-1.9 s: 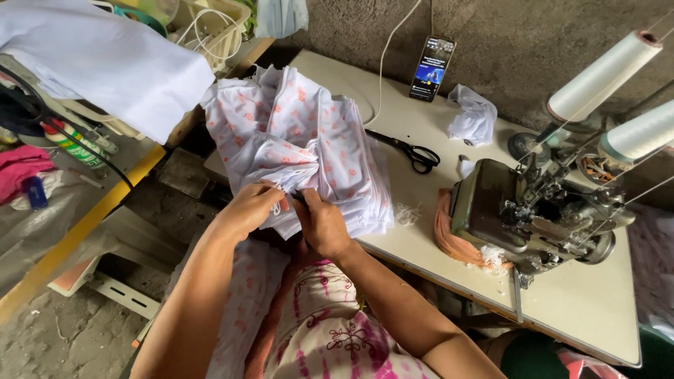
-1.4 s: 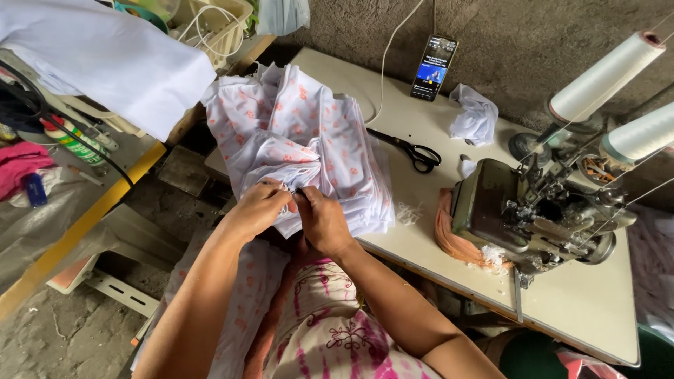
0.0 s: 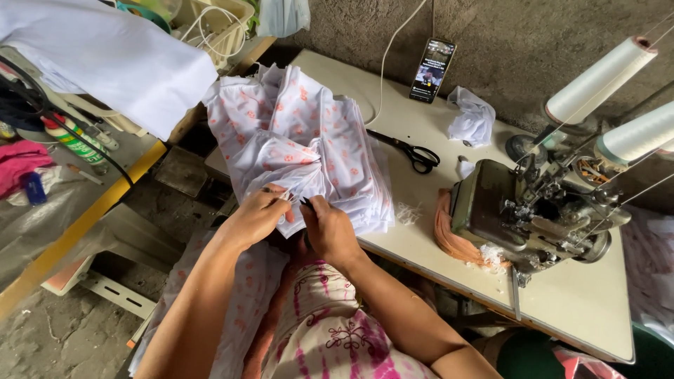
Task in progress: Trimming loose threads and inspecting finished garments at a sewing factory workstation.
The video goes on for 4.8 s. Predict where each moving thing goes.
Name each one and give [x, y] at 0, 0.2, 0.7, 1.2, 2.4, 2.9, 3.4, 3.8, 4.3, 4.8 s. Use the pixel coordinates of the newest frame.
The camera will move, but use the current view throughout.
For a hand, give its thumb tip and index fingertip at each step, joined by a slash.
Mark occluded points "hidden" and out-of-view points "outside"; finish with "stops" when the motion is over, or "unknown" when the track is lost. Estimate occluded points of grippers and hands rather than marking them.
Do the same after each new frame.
tuft of trimmed white threads: [289, 197] [290, 200] [287, 201] [286, 204] [278, 214] [280, 218] [285, 213] [287, 216] [288, 224] [379, 260]
left hand: [291, 201]/[283, 223] [291, 203]/[287, 227] [293, 213]/[290, 227] [286, 208]/[289, 214] [273, 217]/[278, 235] [273, 218]/[276, 226] [286, 226]/[286, 241] [289, 230]/[290, 246] [292, 239]/[292, 255] [363, 283]/[364, 289]
right hand: [303, 210]/[309, 211] [297, 211]/[304, 213] [299, 211]/[309, 211] [297, 210]/[304, 211] [303, 214]/[313, 210] [293, 209]/[303, 213] [303, 213]/[310, 195] [293, 213]/[299, 208] [295, 210]/[304, 206] [345, 295]/[350, 300]

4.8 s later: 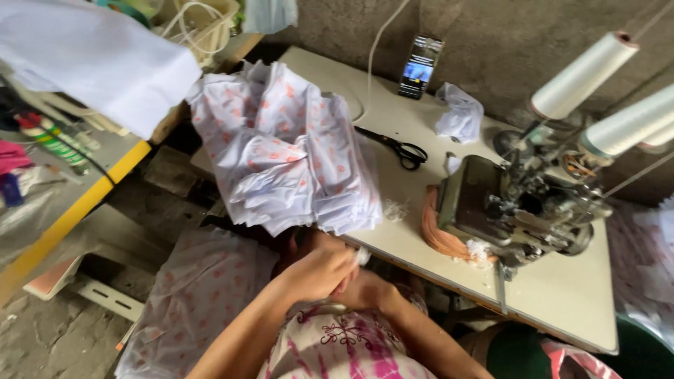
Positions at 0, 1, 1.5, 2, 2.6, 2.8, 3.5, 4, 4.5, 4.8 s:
small black thread snips: hidden hidden [333, 243] [328, 215] [312, 209] [309, 207] [300, 240] [307, 215] [294, 199] [293, 197]
tuft of trimmed white threads: [361, 256] [392, 214] stops
left hand: [345, 279]/[347, 284] [364, 252]/[372, 245] [273, 204]/[270, 191] [263, 182]/[262, 182] [287, 209]/[284, 200] [281, 201]/[275, 206] [292, 201]/[286, 204] [274, 190]/[276, 208] [279, 211]/[276, 228] [278, 211]/[277, 230]
right hand: [331, 291]/[336, 296] [347, 309]/[362, 302] [321, 254]/[319, 241] [312, 227]/[316, 203] [297, 212]/[302, 222] [298, 209]/[298, 220] [287, 245]/[293, 234] [298, 215]/[301, 210] [287, 201]/[293, 197] [292, 201]/[293, 199]

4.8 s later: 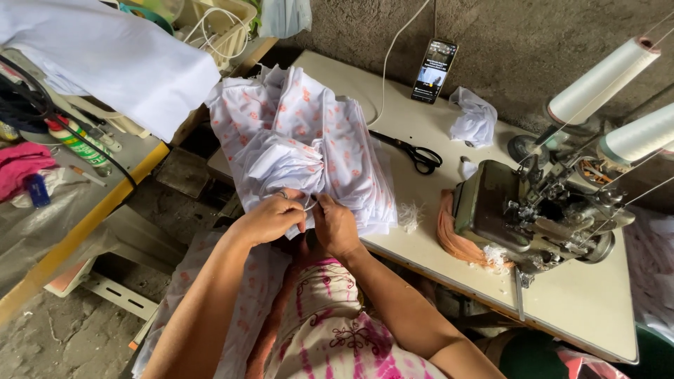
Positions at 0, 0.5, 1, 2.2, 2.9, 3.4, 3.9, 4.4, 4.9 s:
small black thread snips: [315, 200] [311, 202] [324, 287] [371, 289] [332, 227] [332, 227] [328, 228] [382, 227] [351, 242]
left hand: [304, 215]/[303, 233] [303, 217]/[303, 235] [267, 177]/[277, 181] [327, 230]/[320, 226] [326, 229]/[322, 228] [326, 231]/[324, 231] [328, 232]/[326, 233] [344, 237]/[340, 237] [344, 242]/[338, 242]
right hand: [314, 204]/[315, 202] [311, 208]/[311, 204] [318, 298]/[322, 290] [361, 301]/[367, 298] [341, 235]/[336, 224] [343, 236]/[336, 225] [335, 234]/[331, 228] [370, 234]/[372, 230] [351, 248]/[356, 241]

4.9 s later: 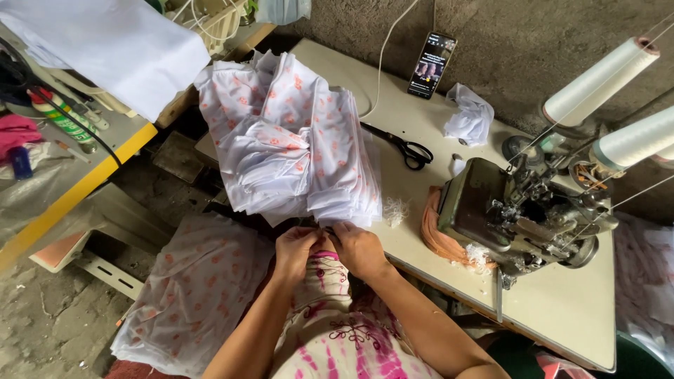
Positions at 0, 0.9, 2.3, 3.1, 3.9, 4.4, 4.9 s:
small black thread snips: [329, 231] [357, 287] [406, 153] [409, 166] stops
bundle of white orange-print garments: [292, 142] [292, 142] [309, 131] [317, 127] [325, 130] [327, 151] [328, 155]
left hand: [323, 231]/[318, 231] [365, 252]/[367, 259] [309, 92]/[277, 89] [315, 70]/[291, 78] [332, 92]/[336, 84] [327, 150]/[328, 141] [345, 177]/[327, 158]
right hand: [330, 238]/[335, 231] [357, 296]/[367, 297] [404, 169]/[407, 149] [345, 199]/[352, 198] [347, 202]/[353, 198] [367, 150]/[353, 159] [350, 118]/[355, 143]

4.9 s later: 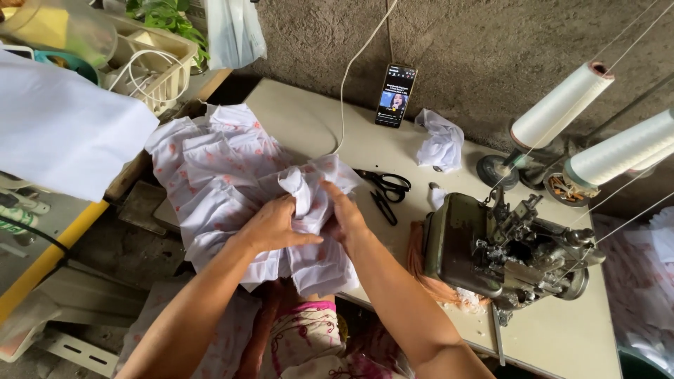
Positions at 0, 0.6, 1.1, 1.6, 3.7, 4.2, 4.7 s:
bundle of white orange-print garments: [295, 219] [288, 220] [291, 221] [288, 271] outside outside outside
left hand: [316, 242]/[295, 221] [289, 156]/[271, 130] [275, 195]/[290, 159] [288, 253]/[315, 204] outside/[382, 358] [377, 369]/[366, 346] [385, 342]/[379, 319]
right hand: [315, 174]/[325, 192] [313, 190]/[321, 195] [313, 180]/[315, 173] [325, 283]/[341, 143] outside unknown

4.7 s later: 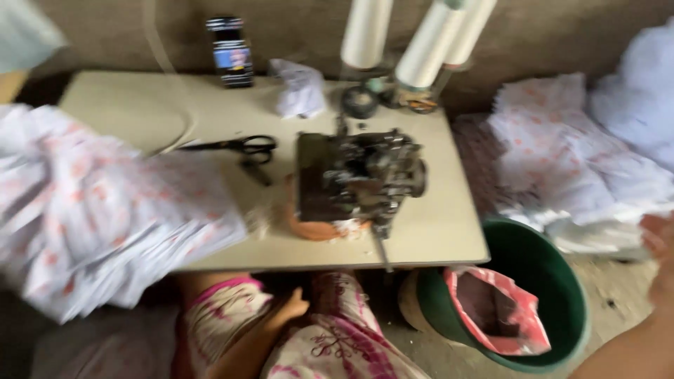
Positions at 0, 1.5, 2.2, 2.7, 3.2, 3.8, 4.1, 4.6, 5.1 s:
white orange-print baby pants: hidden outside outside outside outside outside outside [26, 220] [38, 224]
left hand: [312, 299]/[304, 281] outside outside outside outside outside outside [35, 323]/[29, 314] [46, 330]/[40, 322]
right hand: [653, 220]/[647, 214] [182, 235]/[179, 230] [48, 150]/[28, 142] outside outside outside outside [140, 236]/[134, 236] [159, 231]/[145, 226]

